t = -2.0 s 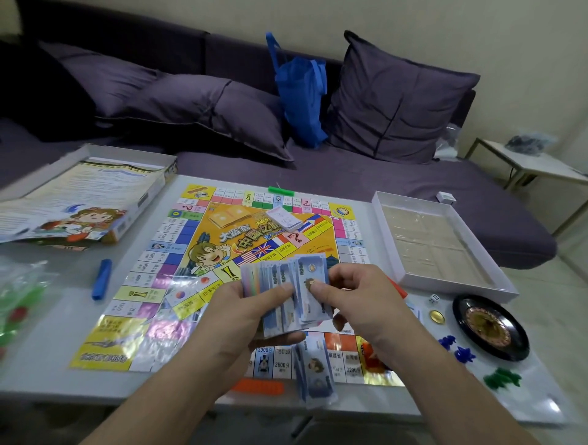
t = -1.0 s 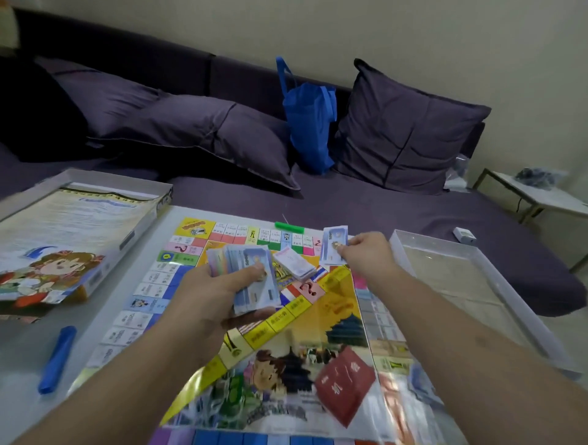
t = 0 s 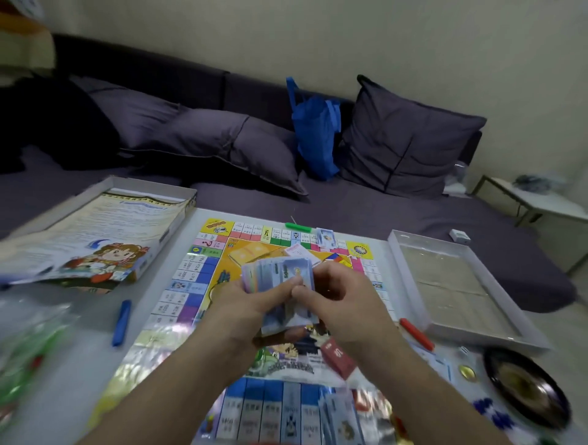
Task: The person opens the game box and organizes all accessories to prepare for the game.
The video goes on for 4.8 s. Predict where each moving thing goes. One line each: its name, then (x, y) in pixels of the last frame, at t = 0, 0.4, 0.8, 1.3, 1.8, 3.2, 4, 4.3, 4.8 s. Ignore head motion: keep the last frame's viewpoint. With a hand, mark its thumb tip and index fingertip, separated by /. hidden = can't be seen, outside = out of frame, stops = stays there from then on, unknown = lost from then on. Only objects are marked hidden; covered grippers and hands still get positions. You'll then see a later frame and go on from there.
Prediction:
thick stack of multicolored play money: (278, 292) (248, 336) (238, 334) (181, 332) (81, 285) (236, 349) (277, 345) (271, 353) (266, 351)
few blue play banknotes: hidden (294, 328) (278, 329) (247, 319) (79, 390) (107, 351) stops
left hand: (302, 283)/(295, 283) (274, 338)/(261, 321) (265, 337)/(253, 323) (208, 325)/(200, 322) (104, 279)/(99, 283) (263, 374)/(253, 340) (297, 345)/(293, 328) (294, 357)/(288, 343) (284, 347)/(283, 343)
right hand: (294, 288)/(299, 289) (290, 328)/(290, 335) (275, 329)/(274, 335) (251, 318)/(246, 324) (90, 356)/(89, 346) (254, 331)/(254, 338) (323, 324)/(319, 332) (322, 332)/(313, 334) (319, 333)/(310, 331)

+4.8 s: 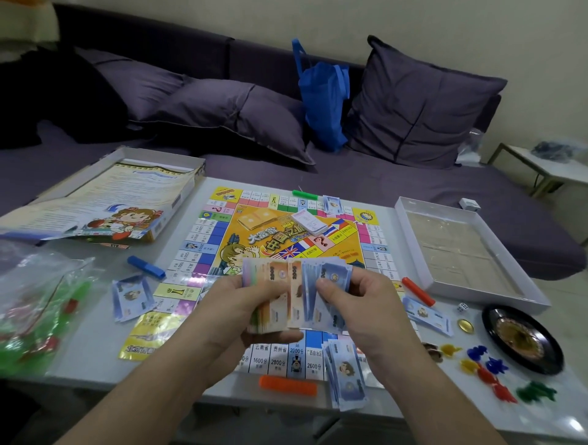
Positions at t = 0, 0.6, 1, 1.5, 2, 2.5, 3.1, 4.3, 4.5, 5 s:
thick stack of multicolored play money: (273, 292) (273, 299) (291, 306) (289, 321) (293, 329) (314, 330) (324, 318) (345, 295) (343, 297) (338, 305)
blue-topped bunch of play money: (326, 294) (325, 301) (347, 309) (369, 361) (365, 362) (370, 341) (382, 323) (461, 302) (446, 305) (448, 305)
few orange play banknotes: hidden hidden (312, 306) (338, 362) (337, 372) (342, 375) stops
few orange play banknotes: hidden hidden hidden hidden hidden hidden hidden (435, 302) (425, 309) (428, 315)
left hand: (289, 288)/(288, 286) (303, 301)/(289, 291) (320, 308)/(309, 299) (299, 318)/(300, 312) (306, 333)/(307, 322) (347, 327)/(338, 320) (350, 322)/(337, 308) (375, 291)/(361, 283) (373, 292)/(360, 283) (358, 299)/(354, 300)
right hand: (321, 277)/(312, 274) (320, 284)/(312, 284) (339, 294)/(333, 293) (366, 345)/(365, 352) (358, 351)/(363, 358) (362, 318)/(356, 314) (375, 306)/(370, 306) (462, 303)/(456, 303) (443, 304)/(439, 305) (448, 304)/(441, 303)

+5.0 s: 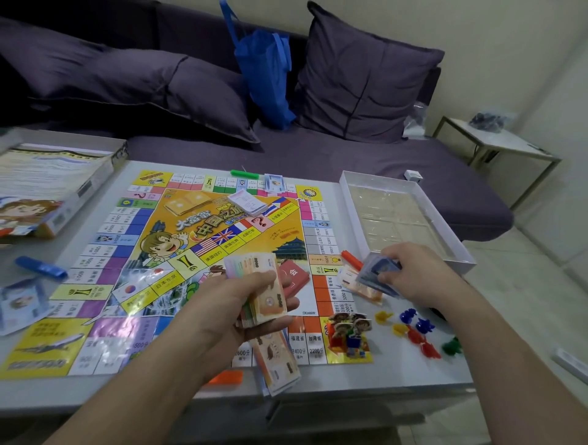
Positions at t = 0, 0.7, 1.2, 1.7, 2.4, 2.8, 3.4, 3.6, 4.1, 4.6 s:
thick stack of multicolored play money: (258, 286) (236, 275) (215, 274) (205, 265) (204, 228) (193, 216) (190, 220) (166, 240) (107, 284) (68, 288)
blue-topped bunch of play money: (379, 273) (291, 275) (277, 268) (268, 269) (297, 210) (283, 184) (250, 210) (227, 244) (181, 277) (157, 284)
few orange play banknotes: hidden hidden hidden hidden (273, 201) (270, 183) stops
left hand: (277, 278)/(277, 279) (261, 279)/(258, 270) (235, 271)/(234, 266) (229, 261)/(220, 256) (213, 222)/(223, 224) (202, 210)/(209, 210) (206, 217)/(208, 218) (191, 230)/(195, 233) (127, 280)/(129, 274) (103, 279)/(109, 274)
right hand: (380, 273)/(373, 272) (284, 263)/(278, 259) (267, 256)/(261, 250) (263, 257)/(255, 251) (290, 209)/(291, 214) (282, 186)/(283, 187) (240, 205)/(236, 208) (217, 236)/(211, 232) (172, 264)/(162, 265) (146, 273)/(139, 271)

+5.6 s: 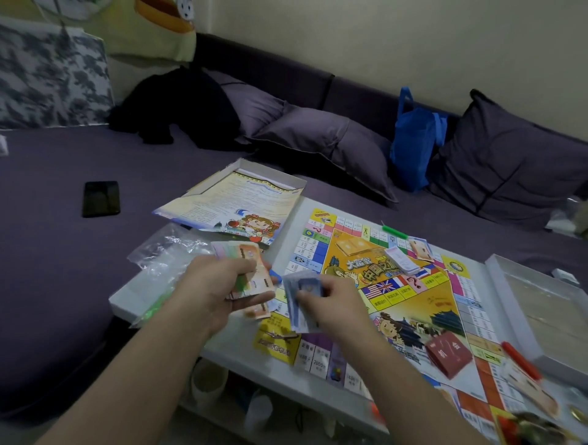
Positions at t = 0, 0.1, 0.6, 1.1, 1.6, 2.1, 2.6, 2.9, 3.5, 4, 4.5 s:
thick stack of multicolored play money: (246, 275) (273, 277) (379, 322) (412, 337) (412, 348) (407, 351) (426, 357) (452, 357) (456, 355) (454, 350) (434, 328)
blue-topped bunch of play money: (303, 299) (336, 297) (420, 335) (470, 349) (506, 373) (472, 397) (493, 385) (514, 382) (551, 373) (585, 358) (482, 348)
few green play banknotes: hidden hidden hidden hidden (428, 355) (422, 417) (428, 424) stops
left hand: (253, 268)/(257, 266) (284, 277)/(282, 272) (410, 320)/(397, 316) (437, 342)/(425, 334) (436, 353)/(428, 351) (420, 357)/(414, 345) (457, 368)/(440, 356) (490, 365)/(469, 356) (481, 363)/(478, 359) (473, 356)/(465, 346) (466, 330)/(452, 324)
right hand: (300, 295)/(294, 299) (329, 290)/(323, 291) (412, 321)/(406, 318) (464, 332)/(453, 329) (495, 355)/(494, 357) (473, 403)/(472, 395) (483, 370)/(476, 363) (504, 363)/(502, 355) (560, 381)/(559, 378) (577, 347)/(571, 344) (471, 335)/(466, 330)

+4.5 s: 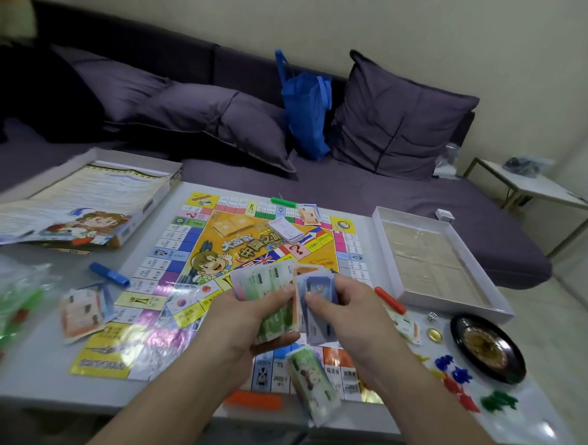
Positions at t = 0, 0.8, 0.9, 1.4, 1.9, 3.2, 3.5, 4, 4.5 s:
thick stack of multicolored play money: (267, 296) (251, 236) (246, 234) (248, 237) (212, 293) (98, 302) (176, 315) (246, 310) (260, 315)
blue-topped bunch of play money: (318, 304) (330, 216) (323, 211) (323, 211) (263, 290) (174, 289) (235, 308) (300, 308) (312, 324)
left hand: (295, 291)/(289, 287) (261, 232)/(270, 237) (257, 230)/(265, 233) (261, 232)/(267, 234) (243, 276)/(240, 280) (122, 288)/(126, 287) (208, 299)/(212, 298) (272, 306)/(273, 300) (287, 319)/(287, 307)
right hand: (308, 293)/(302, 290) (328, 220)/(330, 220) (326, 217)/(329, 212) (318, 210)/(318, 212) (253, 278)/(248, 274) (163, 281)/(156, 280) (219, 295)/(216, 293) (288, 298)/(282, 295) (302, 311)/(295, 303)

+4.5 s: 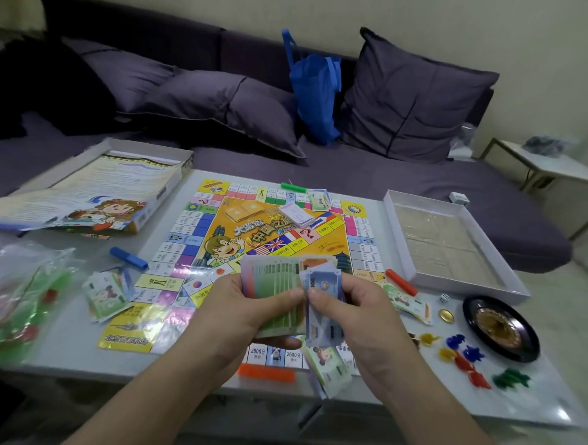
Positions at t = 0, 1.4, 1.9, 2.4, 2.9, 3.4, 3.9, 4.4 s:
thick stack of multicolored play money: (273, 294) (261, 288) (266, 294) (265, 293) (268, 296) (269, 300) (261, 314) (279, 314)
blue-topped bunch of play money: (323, 302) (329, 290) (318, 298) (328, 296) (325, 299) (337, 304) (340, 328) (348, 313)
few green play banknotes: hidden hidden hidden hidden hidden (304, 305) (322, 362) (328, 374)
left hand: (299, 297)/(299, 286) (284, 293)/(283, 279) (281, 289)/(288, 285) (281, 295)/(287, 288) (286, 299)/(289, 289) (291, 305)/(292, 298) (279, 316)/(272, 313) (301, 317)/(300, 313)
right hand: (313, 290)/(307, 283) (319, 276)/(311, 269) (306, 287)/(298, 281) (320, 286)/(310, 280) (315, 287)/(307, 284) (326, 295)/(320, 292) (342, 340)/(341, 345) (335, 303)/(326, 302)

